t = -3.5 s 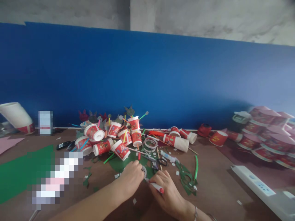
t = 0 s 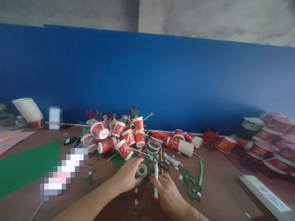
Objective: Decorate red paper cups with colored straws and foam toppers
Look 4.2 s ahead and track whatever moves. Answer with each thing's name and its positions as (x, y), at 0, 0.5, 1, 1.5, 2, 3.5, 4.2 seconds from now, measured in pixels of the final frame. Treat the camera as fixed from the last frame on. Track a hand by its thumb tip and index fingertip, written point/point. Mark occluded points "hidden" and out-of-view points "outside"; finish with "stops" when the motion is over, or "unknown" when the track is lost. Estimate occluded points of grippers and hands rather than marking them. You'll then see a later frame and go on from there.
white marker with red end: (156, 182) (159, 179) (160, 178) (156, 161) (153, 170) (139, 177) (154, 173)
dark spool with round grey top: (142, 171) (143, 177) (144, 178) (144, 179) (144, 178) hidden (144, 178)
left hand: (140, 177)/(144, 161) (142, 185)/(144, 165) (143, 187)/(144, 165) (143, 185)/(145, 170) (144, 186)/(145, 172) (140, 185)/(144, 174) (144, 187)/(146, 173)
right hand: (161, 191)/(149, 180) (162, 188)/(152, 182) (165, 187)/(153, 178) (154, 156)/(151, 162) (149, 164)/(149, 173) (139, 177)/(141, 178) (149, 172)/(147, 176)

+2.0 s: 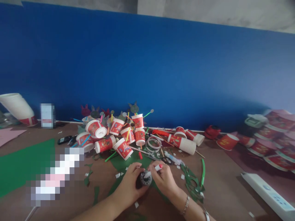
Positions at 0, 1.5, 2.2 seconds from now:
white marker with red end: (154, 171) (139, 179) (156, 174)
right hand: (150, 165)/(150, 174) (140, 179)/(142, 179) (150, 173)/(148, 178)

